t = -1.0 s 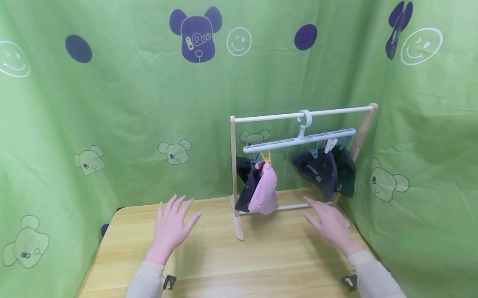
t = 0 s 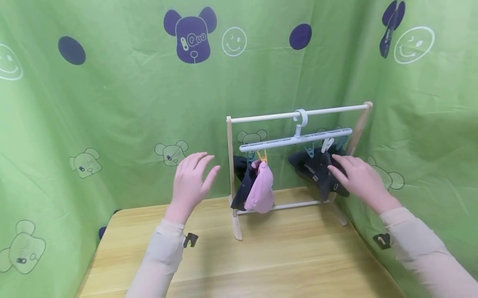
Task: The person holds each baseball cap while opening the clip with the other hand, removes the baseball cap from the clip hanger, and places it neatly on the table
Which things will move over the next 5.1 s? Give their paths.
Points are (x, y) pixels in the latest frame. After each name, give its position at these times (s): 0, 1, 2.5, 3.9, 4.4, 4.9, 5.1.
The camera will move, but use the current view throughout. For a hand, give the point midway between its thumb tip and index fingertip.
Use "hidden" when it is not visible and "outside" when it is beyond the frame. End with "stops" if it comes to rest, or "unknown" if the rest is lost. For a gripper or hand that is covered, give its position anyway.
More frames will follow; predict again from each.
wooden rack with white rails: (297, 162) (297, 162) (296, 163) (277, 166) (266, 167) (253, 167) (249, 167)
light blue clip hanger: (297, 140) (297, 140) (297, 140) (277, 144) (266, 145) (252, 145) (248, 145)
black cap with white lettering: (242, 184) (242, 184) (242, 184) (223, 186) (213, 188) (200, 188) (196, 189)
pink baseball cap: (261, 189) (261, 189) (261, 189) (242, 193) (233, 194) (218, 194) (214, 195)
left hand: (228, 162) (260, 122) (279, 123) (257, 125) (244, 125) (229, 126) (225, 126)
right hand: (341, 162) (353, 111) (346, 107) (326, 111) (314, 114) (299, 115) (295, 115)

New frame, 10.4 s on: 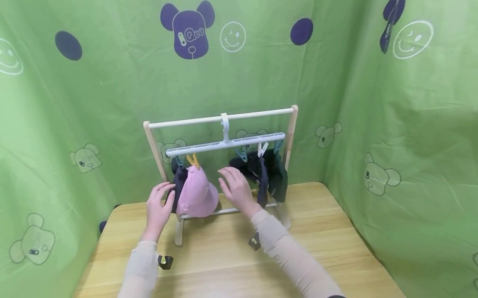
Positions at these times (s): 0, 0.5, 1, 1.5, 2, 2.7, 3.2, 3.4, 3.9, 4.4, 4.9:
black cap with white lettering: (179, 184) (179, 184) (179, 190) (178, 197) (179, 204) (180, 215) (183, 217) (184, 218) (184, 220) (185, 222) (186, 224)
left hand: (186, 188) (193, 191) (193, 195) (193, 199) (190, 203) (190, 207) stops
right hand: (231, 175) (221, 177) (207, 177) (197, 179) (196, 180) (201, 172) (200, 170) (200, 170) (198, 172) (196, 174) (196, 176)

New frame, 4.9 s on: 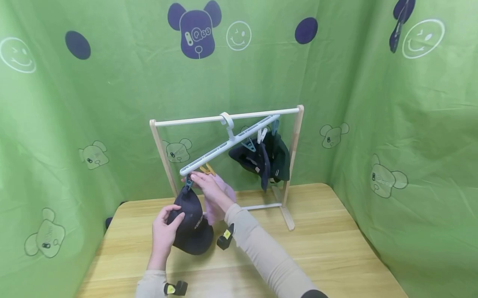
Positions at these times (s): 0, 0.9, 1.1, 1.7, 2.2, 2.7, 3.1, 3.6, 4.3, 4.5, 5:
black cap with white lettering: (191, 222) (190, 222) (191, 223) (192, 225) (192, 226) (191, 230) (190, 231) (185, 232) (178, 233) (176, 234) (169, 235)
left hand: (195, 210) (192, 208) (193, 208) (194, 210) (195, 211) (194, 214) (194, 214) (188, 215) (179, 215) (176, 216) (169, 219)

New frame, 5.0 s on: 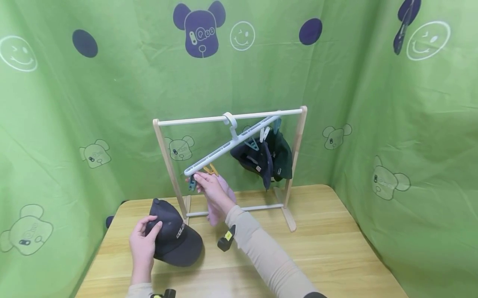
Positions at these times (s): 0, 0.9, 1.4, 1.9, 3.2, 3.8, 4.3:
black cap with white lettering: (173, 234) (161, 237) (154, 239) (149, 242) (136, 246) (132, 250) (129, 252)
left hand: (172, 218) (161, 221) (154, 223) (149, 225) (129, 234) (122, 242) (118, 245)

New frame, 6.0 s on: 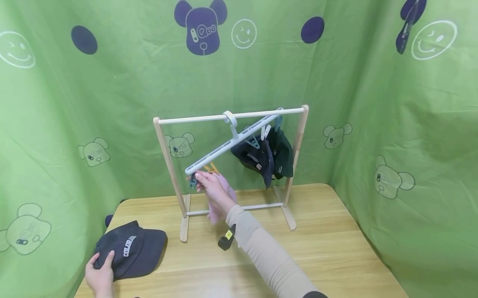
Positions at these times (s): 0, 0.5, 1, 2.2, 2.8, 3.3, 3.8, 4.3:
pink baseball cap: (220, 203) (220, 203) (220, 203) (220, 203) (220, 203) (220, 203) (220, 203) (197, 179)
left hand: (118, 249) (117, 252) (112, 249) (130, 228) (148, 216) (166, 201) (186, 184) (197, 177)
right hand: (206, 174) (207, 174) (208, 174) (207, 176) (206, 184) (222, 181) (230, 171) (230, 162)

